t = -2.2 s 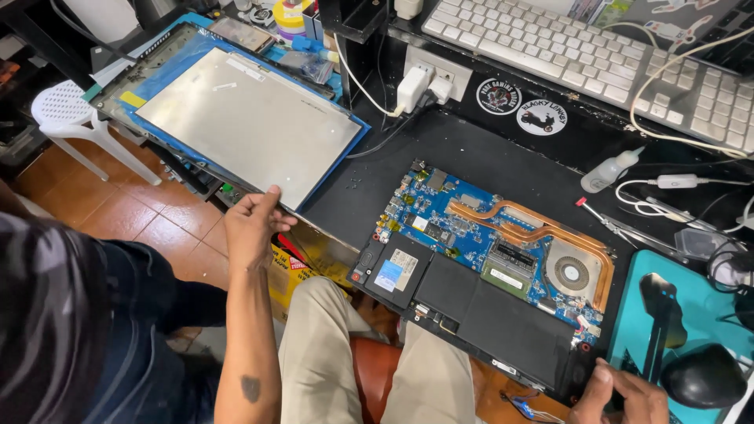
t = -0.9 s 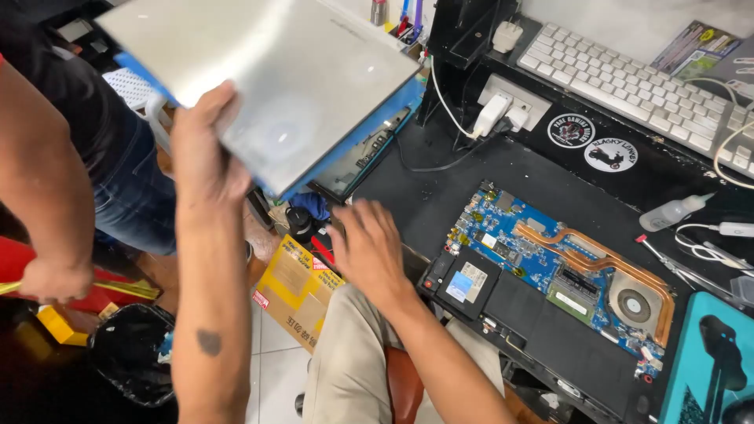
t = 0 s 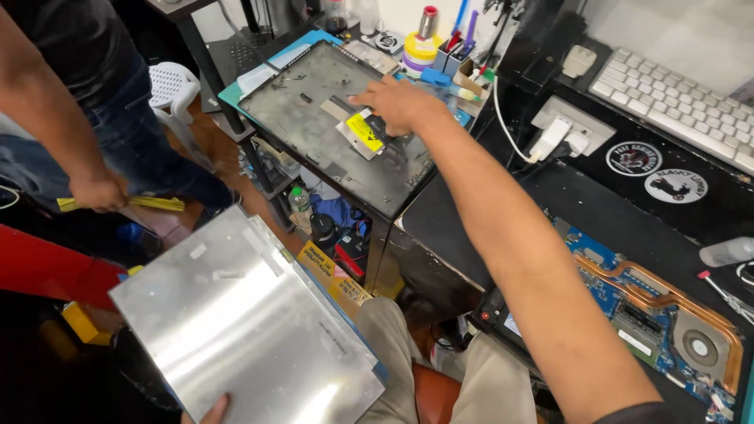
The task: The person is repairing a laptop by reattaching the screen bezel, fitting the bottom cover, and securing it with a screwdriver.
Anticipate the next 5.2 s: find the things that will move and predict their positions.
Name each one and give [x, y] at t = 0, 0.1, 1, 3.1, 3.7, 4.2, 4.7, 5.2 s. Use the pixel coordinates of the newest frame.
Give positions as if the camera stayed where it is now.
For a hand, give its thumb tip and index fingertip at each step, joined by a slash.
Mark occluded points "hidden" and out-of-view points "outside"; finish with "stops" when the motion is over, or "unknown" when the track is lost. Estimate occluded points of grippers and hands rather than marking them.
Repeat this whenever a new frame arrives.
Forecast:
silver LCD panel with blue film: hidden hidden [232, 292] [342, 128] [341, 148] stops
black battery in packet with yellow label: [368, 131] [372, 127] [228, 330] [349, 143] [348, 158] stops
black laptop bottom cover: [348, 127] [348, 127] [348, 127] hidden outside [614, 352] [551, 398] [642, 317]
right hand: [396, 115]/[354, 97] [393, 114]/[368, 102] [247, 311]/[256, 293] unknown

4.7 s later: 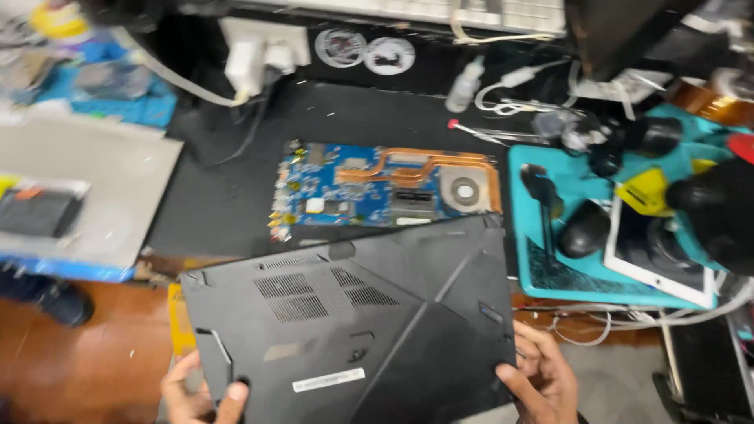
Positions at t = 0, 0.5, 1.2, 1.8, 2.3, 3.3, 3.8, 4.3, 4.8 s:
black laptop bottom cover: [353, 330] [378, 218] [380, 221] [388, 220] [384, 225] [342, 220] [350, 224] [366, 224] [365, 221]
left hand: [238, 383]/[201, 354] [283, 239]/[268, 211] [300, 244]/[276, 215] [332, 311]/[283, 226] [333, 311]/[270, 229] [272, 306]/[251, 281] [274, 305]/[258, 280] [279, 283]/[254, 249] [282, 284]/[252, 247]
right hand: [505, 358]/[513, 313] [496, 264]/[510, 235] [494, 256]/[506, 229] [459, 233]/[478, 194] [314, 198]/[300, 156] [276, 313]/[241, 282] [279, 310]/[238, 278] [279, 173]/[275, 155] [312, 168]/[316, 129]

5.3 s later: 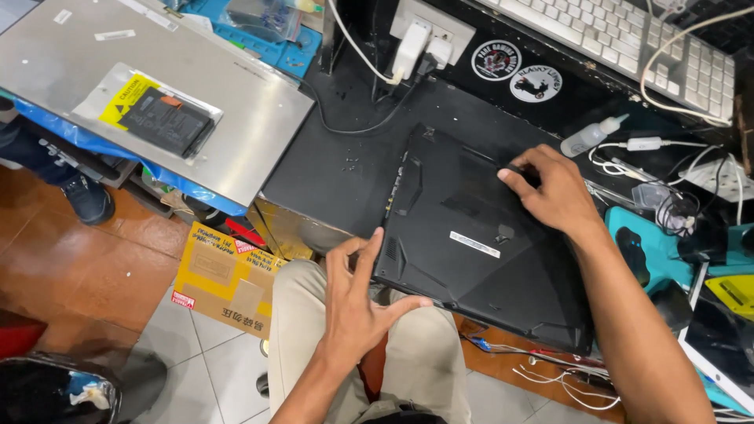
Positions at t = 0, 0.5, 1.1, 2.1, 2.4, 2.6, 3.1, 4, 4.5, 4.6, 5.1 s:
black laptop bottom cover: [485, 236] [481, 233] [485, 233] [472, 236] [468, 236] [468, 232] [488, 238] [490, 258] [488, 263] [488, 262] [513, 255]
black laptop: [481, 238] [481, 238] [481, 238] [481, 238] [481, 238] [481, 238] [481, 238] [466, 257] [464, 260] [463, 260] [489, 251]
left hand: [430, 300]/[378, 231] [431, 299]/[377, 227] [439, 324]/[383, 246] [417, 303]/[362, 232] [410, 296]/[364, 232] [414, 224]/[381, 185] [421, 177]/[415, 142] [428, 183]/[421, 151] [431, 186]/[427, 153] [434, 185]/[429, 152] [441, 159]/[434, 154]
right hand: [505, 174]/[512, 174] [505, 165]/[506, 164] [518, 163]/[518, 160] [497, 165]/[504, 168] [495, 166]/[504, 163] [503, 177]/[512, 156] [611, 297]/[617, 299] [577, 343]/[566, 371] [566, 343]/[573, 375] [567, 344]/[562, 349] [579, 351]/[595, 325]

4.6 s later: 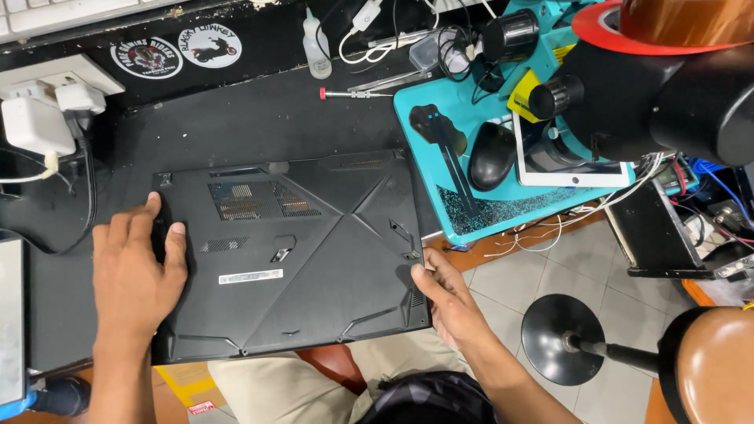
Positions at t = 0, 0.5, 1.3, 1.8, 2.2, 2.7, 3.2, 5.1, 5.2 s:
black laptop bottom cover: [289, 254] [281, 244] [250, 237] [187, 275] [182, 282] [227, 292] [284, 330] [303, 378] [300, 373]
black laptop: [289, 257] [285, 242] [259, 210] [186, 247] [180, 256] [215, 279] [257, 297] [252, 323] [251, 319]
left hand: [177, 229]/[155, 197] [125, 219]/[144, 205] [43, 291]/outside [22, 311]/outside [29, 313]/[3, 271] [54, 339]/[28, 306] [19, 356]/[72, 324] [4, 399]/[9, 383] outside
right hand: [413, 267]/[420, 270] [400, 283]/[410, 242] [390, 201]/[397, 167] [413, 178]/[419, 103] [413, 199]/[419, 123] [416, 247]/[464, 217] [442, 277]/[477, 260] [435, 283]/[473, 253] [457, 351]/[459, 249]

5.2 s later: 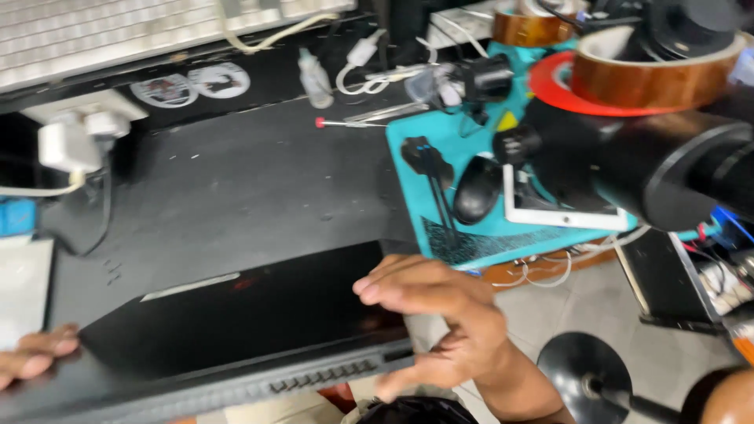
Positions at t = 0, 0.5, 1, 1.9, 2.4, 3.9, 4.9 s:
black laptop bottom cover: [265, 395] [185, 353] [82, 335] [142, 290] [95, 306] outside outside
black laptop: [230, 336] [180, 340] [88, 308] [138, 267] [56, 265] [1, 391] outside
left hand: outside/[6, 381] [24, 383]/outside outside [59, 327]/[47, 282] outside outside outside
right hand: [379, 398]/[388, 297] [304, 343]/[308, 291] [81, 328]/[65, 258] [74, 266]/[126, 207] [273, 199]/[369, 192] [73, 360]/[30, 348] outside/[369, 361]

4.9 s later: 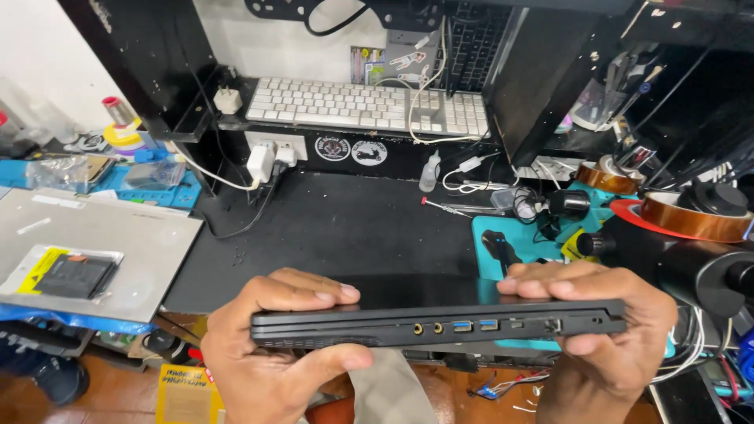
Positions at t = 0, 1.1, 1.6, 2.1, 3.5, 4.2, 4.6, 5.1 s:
black laptop bottom cover: [430, 342] [390, 370] [376, 371] [373, 389] [384, 301] [382, 291] [386, 234] [374, 212]
black laptop: [434, 320] [396, 339] [386, 337] [380, 348] [378, 278] [382, 272] [390, 217] [377, 198]
left hand: [370, 346]/[327, 303] [363, 380]/[325, 332] [376, 388]/[332, 340] [393, 396]/[359, 356] [376, 307]/[297, 308] [401, 293]/[373, 278] [364, 196]/[374, 175] [369, 166]/[363, 158]
right hand: [575, 338]/[560, 290] [435, 372]/[462, 324] [409, 371]/[433, 324] [408, 391]/[437, 345] [431, 301]/[436, 260] [426, 296]/[446, 277] [408, 186]/[422, 175] [404, 160]/[412, 148]

